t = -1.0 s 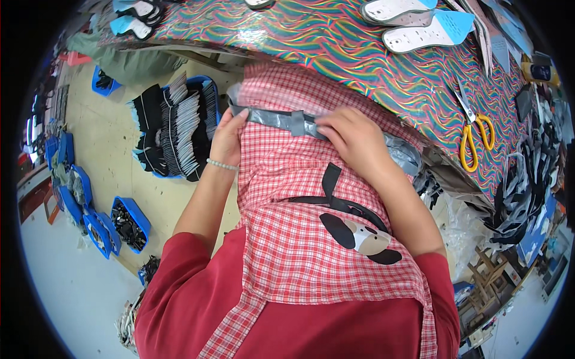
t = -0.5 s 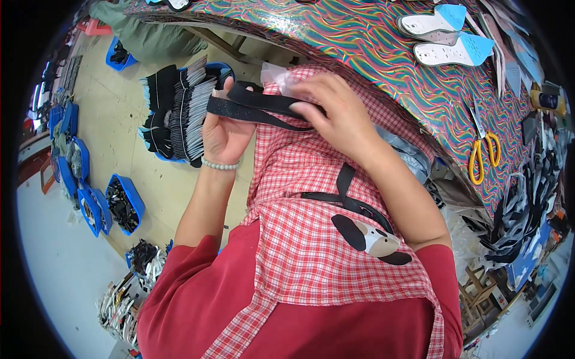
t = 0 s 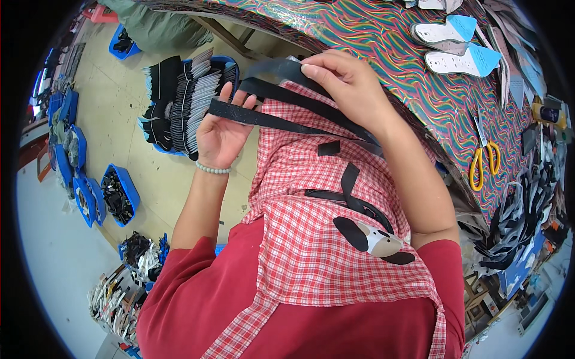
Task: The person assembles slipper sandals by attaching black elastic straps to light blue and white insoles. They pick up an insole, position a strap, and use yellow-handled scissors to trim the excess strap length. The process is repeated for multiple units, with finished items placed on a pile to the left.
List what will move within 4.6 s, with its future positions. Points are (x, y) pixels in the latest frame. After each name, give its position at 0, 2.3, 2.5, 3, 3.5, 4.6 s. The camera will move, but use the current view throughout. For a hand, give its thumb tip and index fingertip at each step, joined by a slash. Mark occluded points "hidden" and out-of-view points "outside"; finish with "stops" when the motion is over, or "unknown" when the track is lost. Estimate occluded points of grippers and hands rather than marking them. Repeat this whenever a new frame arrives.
long black strap: (296, 106) hidden (280, 110) (427, 211) (395, 141) (369, 140)
clear plastic backing film: (274, 69) (406, 128) (441, 234) (446, 253) stops
right hand: (310, 67)/(307, 67) (444, 177)/(428, 169) (447, 257)/(445, 252) (472, 191)/(491, 153) (458, 157)/(477, 141) (457, 58)/(454, 52)

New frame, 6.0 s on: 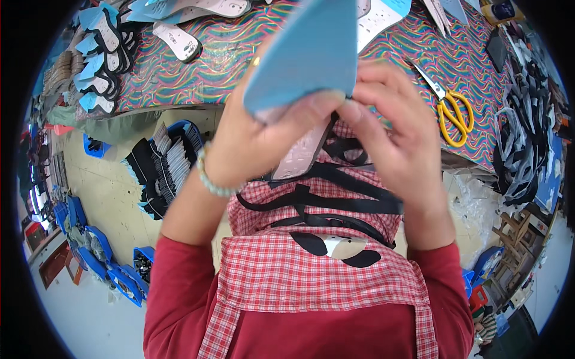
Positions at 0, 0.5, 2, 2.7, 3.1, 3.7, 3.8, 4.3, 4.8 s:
long black strap: (332, 180) (331, 136) (301, 180) (316, 178) (379, 165) (361, 139) (351, 143) (356, 170) (323, 190)
blue-toed white insole: (301, 103) (265, 71) (201, 81) (343, 141) (335, 137) (308, 109) (295, 108) (270, 86) (346, 77)
left hand: (328, 96)/(338, 74) (264, 21)/(312, 18) (190, 49)/(215, 63) (332, 149)/(334, 121) (351, 164)/(349, 147) (324, 77)/(340, 58) (285, 57)/(323, 60) (296, 71)/(314, 82) (354, 123)/(357, 91)
right hand: (345, 104)/(340, 93) (345, 121)/(333, 124) (303, 145)/(322, 105) (398, 150)/(397, 115) (404, 138)/(402, 52) (334, 130)/(350, 117) (335, 139)/(349, 129) (360, 122)/(352, 122) (352, 131)/(354, 98)

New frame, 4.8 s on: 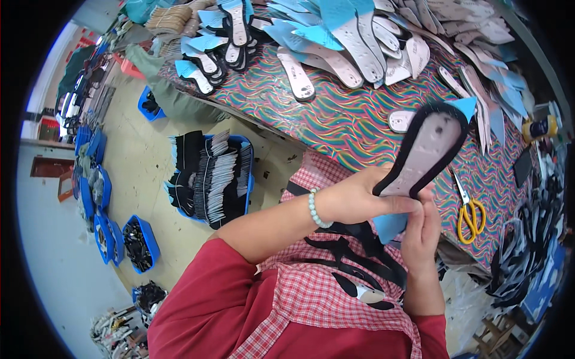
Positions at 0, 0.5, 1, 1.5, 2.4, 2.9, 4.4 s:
long black strap: (364, 242) (368, 231) (376, 236) (376, 236) (357, 224) (359, 213) (364, 218)
blue-toed white insole: (413, 171) (374, 148) (398, 149) (393, 146) (412, 233) (249, 10) (264, 14)
blue-toed white insole: (460, 110) (460, 110) (460, 110) (460, 110) (460, 110) (460, 110) (439, 84)
yellow-handled scissors: (466, 205) (466, 205) (430, 254) (419, 230) (478, 198) stops
left hand: (410, 201)/(416, 182) (387, 143)/(401, 153) (406, 140)/(417, 146) (399, 142)/(413, 154) (422, 189)/(439, 187) (251, 45)/(256, 35) (443, 95)/(449, 78)
right hand: (403, 207)/(411, 185) (470, 220)/(483, 204) (421, 247)/(442, 214) (407, 230)/(437, 199) (369, 234)/(360, 234) (421, 143)/(435, 142) (426, 125)/(425, 117)

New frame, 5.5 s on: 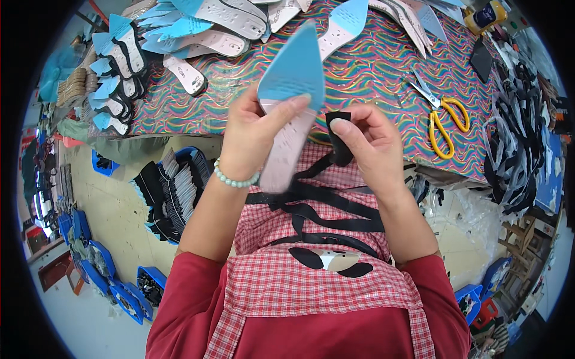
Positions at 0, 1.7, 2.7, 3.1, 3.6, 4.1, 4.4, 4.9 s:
long black strap: (310, 193) (319, 185) (306, 191) (329, 191) (345, 195) (332, 143) (340, 158) (335, 155)
blue-toed white insole: (291, 108) (292, 79) (233, 100) (289, 96) (303, 134) (264, 129) (258, 124) (271, 126)
left hand: (301, 102)/(300, 92) (329, 93)/(332, 75) (212, 62)/(239, 90) (295, 142)/(291, 109) (315, 151)/(315, 129) (308, 114)/(306, 84) (247, 89)/(294, 95) (279, 113)/(301, 119)
right hand: (334, 125)/(336, 117) (338, 130)/(346, 125) (308, 161)/(320, 129) (381, 109)/(380, 87) (370, 134)/(363, 72) (301, 137)/(313, 119) (311, 157)/(322, 145) (334, 144)/(327, 138)

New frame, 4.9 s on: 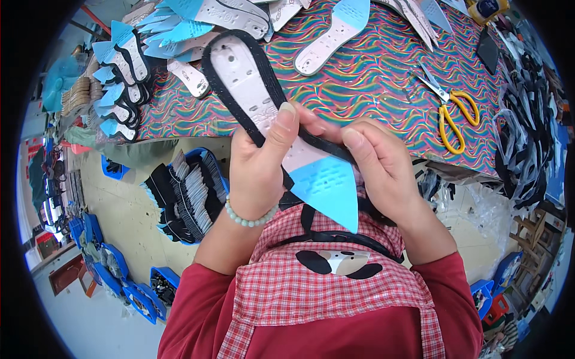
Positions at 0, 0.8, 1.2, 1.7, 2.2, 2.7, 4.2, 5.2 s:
long black strap: (346, 154) (320, 185) (291, 198) (331, 197) (337, 192) (337, 192) (375, 188) (332, 187)
blue-toed white insole: (279, 130) (261, 125) (84, 115) (298, 94) (308, 84) (312, 140) (121, 55) (121, 55)
blue-toed white insole: (335, 36) (335, 36) (335, 36) (335, 36) (335, 36) (335, 36) (335, 95) (305, 117)
yellow-handled scissors: (447, 102) (447, 102) (445, 110) (381, 164) (436, 97) (436, 91) stops
left hand: (288, 113)/(310, 119) (291, 161)/(305, 149) (84, 129)/(97, 96) (307, 81)/(334, 78) (336, 96)/(347, 94) (251, 49)/(327, 23) (356, 110)/(360, 99) (325, 108)/(343, 92)
right hand: (345, 142)/(337, 136) (341, 188)/(334, 160) (449, 132)/(458, 112) (357, 190)/(373, 127) (425, 118)/(426, 100) (337, 150)/(334, 163) (387, 115)/(384, 102) (342, 125)/(336, 113)

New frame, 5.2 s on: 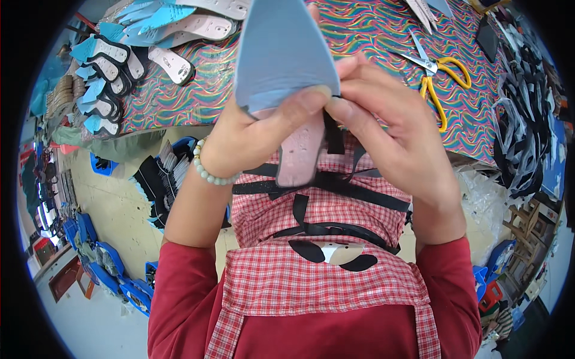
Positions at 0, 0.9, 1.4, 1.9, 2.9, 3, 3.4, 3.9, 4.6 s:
long black strap: (328, 180) (326, 181) (336, 172) (321, 170) (327, 177) (363, 160) (330, 150) (342, 145) (353, 187)
blue-toed white insole: (295, 99) (289, 69) (317, 59) (211, 74) (332, 115) (324, 112) (294, 113) (281, 113) (282, 95)
left hand: (318, 85)/(338, 69) (279, 5)/(313, 16) (336, 64)/(361, 74) (227, 42)/(279, 68) (330, 140)/(322, 125) (326, 137)/(319, 129) (289, 102)/(299, 60) (253, 55)/(298, 68) (315, 93)/(323, 103)
right hand: (337, 106)/(330, 93) (326, 117)/(339, 117) (355, 60)/(352, 55) (368, 83)/(369, 40) (383, 137)/(383, 53) (426, 96)/(413, 38) (331, 120)/(338, 107) (319, 143)/(337, 133) (331, 133)/(330, 141)

